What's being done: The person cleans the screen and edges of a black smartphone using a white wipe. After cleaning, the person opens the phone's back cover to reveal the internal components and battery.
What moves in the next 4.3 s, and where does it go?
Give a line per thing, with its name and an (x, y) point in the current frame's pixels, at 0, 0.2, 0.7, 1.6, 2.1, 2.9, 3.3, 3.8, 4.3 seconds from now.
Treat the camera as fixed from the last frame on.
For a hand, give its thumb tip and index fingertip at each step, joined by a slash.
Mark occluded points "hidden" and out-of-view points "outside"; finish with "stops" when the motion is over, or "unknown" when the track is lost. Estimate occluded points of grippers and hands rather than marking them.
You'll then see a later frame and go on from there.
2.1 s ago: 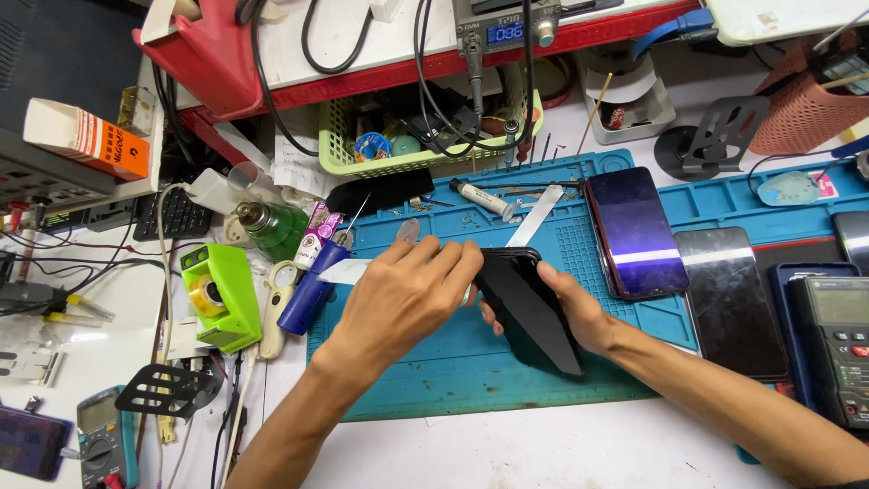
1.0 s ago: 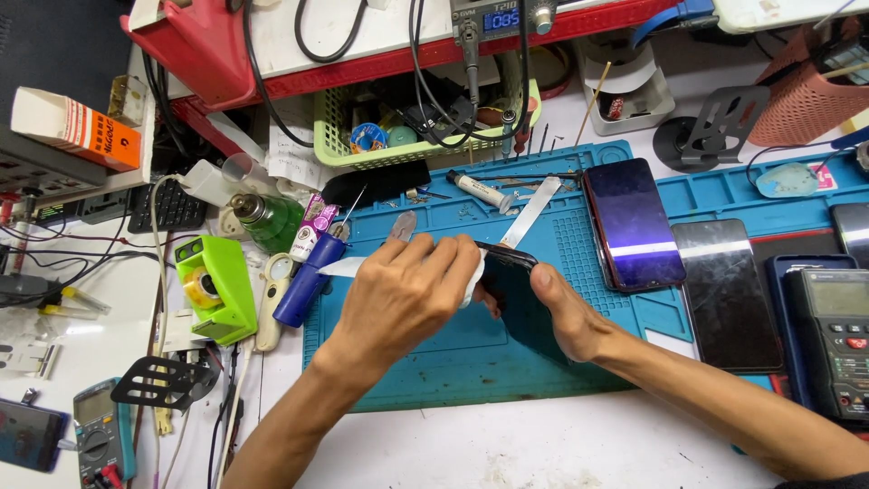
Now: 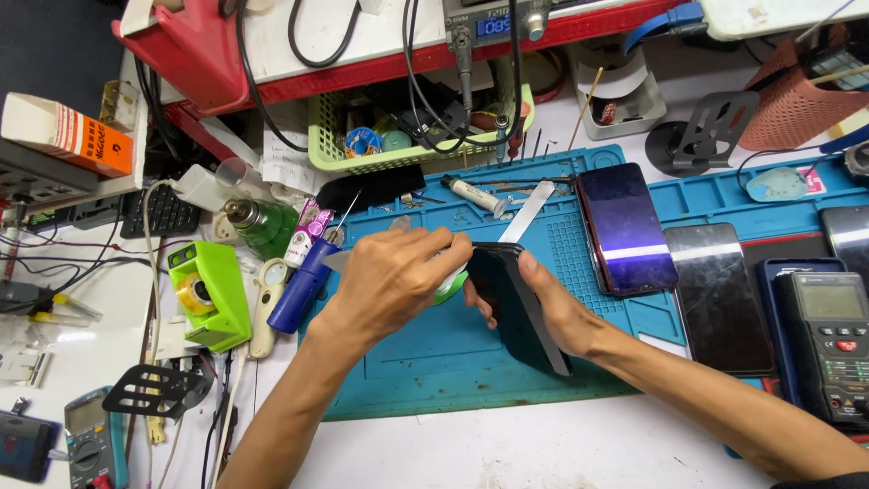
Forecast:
white printed wipe sheet: (342, 262) (447, 272) (447, 270) (447, 261) (446, 265) (450, 298) (466, 270) (449, 296) (468, 302)
left hand: (446, 240)/(455, 255) (447, 237)/(454, 254) (440, 247)/(453, 254) (459, 246)/(469, 251) (464, 243)/(474, 251) (481, 246)/(484, 261) (448, 258)/(469, 255) (474, 246)/(473, 256) (484, 249)/(485, 259)
right hand: (520, 247)/(464, 305) (525, 245)/(466, 297) (530, 234)/(457, 289) (551, 235)/(465, 289) (560, 235)/(468, 287) (568, 230)/(472, 286) (557, 232)/(467, 282) (565, 233)/(469, 282) (562, 233)/(475, 286)

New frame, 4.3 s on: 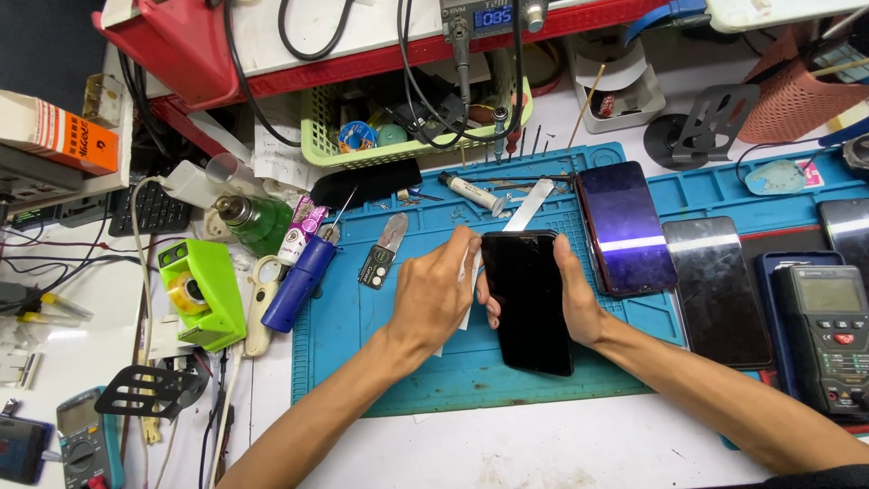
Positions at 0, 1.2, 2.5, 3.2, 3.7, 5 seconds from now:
white printed wipe sheet: (463, 302) (331, 313) hidden (441, 300) hidden (425, 312)
left hand: (479, 247)/(480, 258) (440, 256)/(448, 257) (440, 259)/(447, 262) (460, 256)/(463, 267) (425, 267)/(450, 269) (445, 251)/(453, 259)
right hand: (558, 231)/(470, 287) (550, 243)/(462, 310) (535, 261)/(460, 287) (559, 245)/(469, 304) (540, 245)/(469, 321) (548, 237)/(465, 288)

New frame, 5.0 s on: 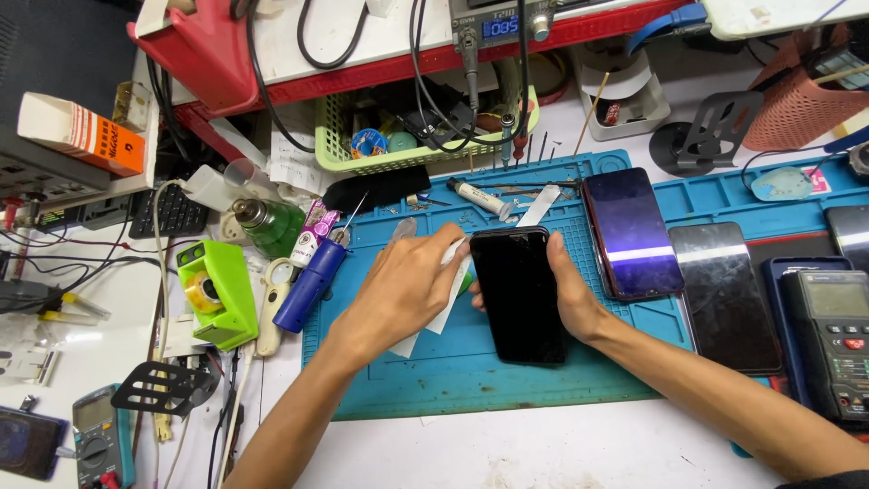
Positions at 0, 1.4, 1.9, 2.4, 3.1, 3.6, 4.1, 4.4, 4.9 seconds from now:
black smartphone: (519, 296) (523, 290) (530, 269) (537, 265) (533, 252) (532, 248) (535, 249) (543, 245) (488, 287)
white printed wipe sheet: (434, 310) (450, 337) (449, 343) (457, 355) (454, 340) (456, 354) (444, 348) (429, 332) (407, 281)
left hand: (454, 250)/(463, 259) (475, 268)/(463, 295) (489, 283)/(481, 306) (491, 293)/(478, 316) (483, 282)/(477, 305) (488, 297)/(481, 318) (484, 299)/(484, 308) (492, 298)/(501, 292) (414, 296)/(425, 291)
right hand: (556, 237)/(474, 287) (515, 242)/(510, 260) (532, 221)/(525, 231) (524, 237)/(533, 242) (511, 244)/(524, 247) (516, 252)/(523, 240) (519, 250)/(527, 236) (539, 243)/(533, 223) (576, 249)/(457, 279)

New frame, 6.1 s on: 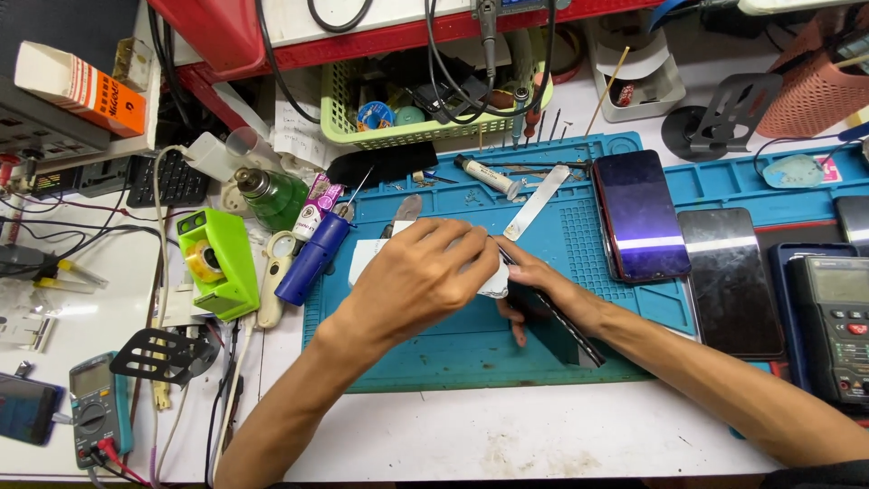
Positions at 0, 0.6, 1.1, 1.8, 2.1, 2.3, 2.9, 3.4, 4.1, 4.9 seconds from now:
black smartphone: (546, 308) (539, 301) (536, 288) (547, 295) (548, 291) (550, 293) (555, 292) (561, 297) (558, 298) (563, 291)
white printed wipe sheet: (424, 266) (446, 212) (452, 211) (473, 236) (473, 240) (472, 244) (416, 241) (398, 240) (397, 220) (400, 228)
left hand: (475, 249)/(486, 251) (480, 217)/(478, 226) (473, 203)/(485, 213) (472, 230)/(495, 235) (471, 229)/(498, 232) (466, 231)/(489, 236) (462, 231)/(480, 242) (474, 233)/(489, 242) (473, 230)/(483, 236) (485, 217)/(483, 225)
right hand: (509, 277)/(469, 247) (516, 271)/(467, 247) (511, 251)/(466, 234) (518, 264)/(475, 240) (520, 257)/(480, 235) (521, 259)/(476, 244) (520, 255)/(474, 248) (519, 259)/(480, 258) (508, 256)/(477, 262) (519, 244)/(492, 280)

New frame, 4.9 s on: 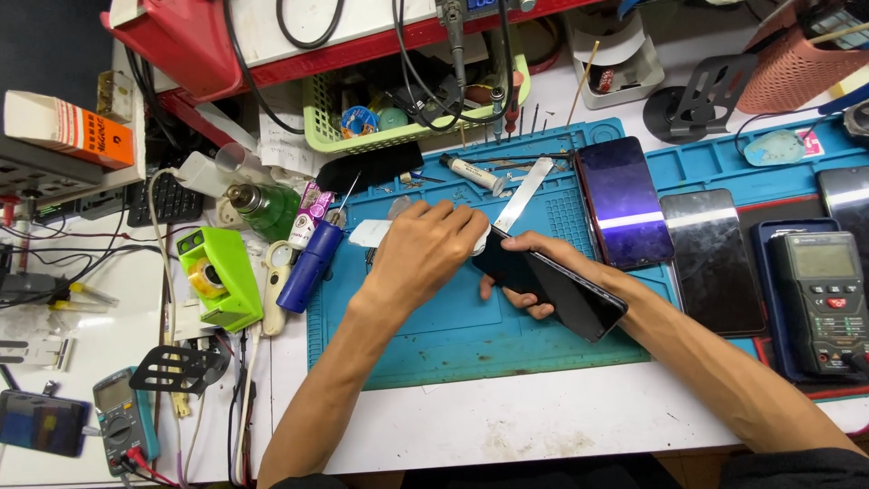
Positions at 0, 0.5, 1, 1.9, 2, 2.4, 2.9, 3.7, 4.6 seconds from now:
black smartphone: (550, 283) (551, 284) (541, 287) (526, 287) (525, 285) (523, 285) stops
white printed wipe sheet: (387, 236) (383, 238) (459, 256) (454, 257) (458, 257) (463, 257) (439, 244) (415, 282) (412, 300)
left hand: (468, 219)/(467, 227) (469, 226)/(470, 234) (445, 245)/(465, 246) (430, 249)/(454, 245) (432, 243)/(454, 241) (429, 242)/(446, 243) (426, 240)/(459, 241) (456, 228)/(460, 238) (437, 242)/(463, 226)
right hand: (505, 241)/(482, 276) (506, 245)/(483, 274) (500, 257)/(475, 260) (515, 245)/(469, 271) (522, 242)/(469, 266) (513, 238)/(472, 284) (510, 228)/(472, 291) (530, 221)/(467, 259) (528, 220)/(456, 263)

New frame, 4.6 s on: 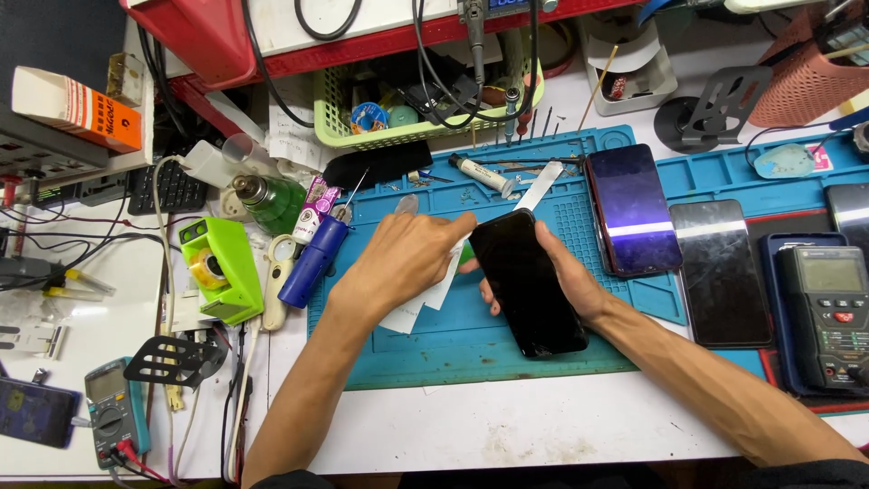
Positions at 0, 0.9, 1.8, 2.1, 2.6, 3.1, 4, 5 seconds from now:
black smartphone: (528, 284) (530, 275) (522, 262) (521, 264) (511, 271) (511, 273) (489, 274) (489, 289)
white printed wipe sheet: (422, 296) (455, 273) (419, 254) stops
left hand: (445, 240)/(472, 225) (472, 211)/(470, 231) (524, 252)/(489, 215) (538, 273)/(492, 205) (522, 271)/(486, 211) (507, 269)/(491, 212) (482, 249)/(492, 215) (484, 255)/(490, 232)
right hand: (541, 221)/(465, 261) (552, 215)/(479, 249) (549, 226)/(497, 219) (536, 230)/(506, 214) (510, 253)/(496, 214) (511, 251)/(496, 216) (512, 243)/(512, 205) (541, 226)/(505, 219)

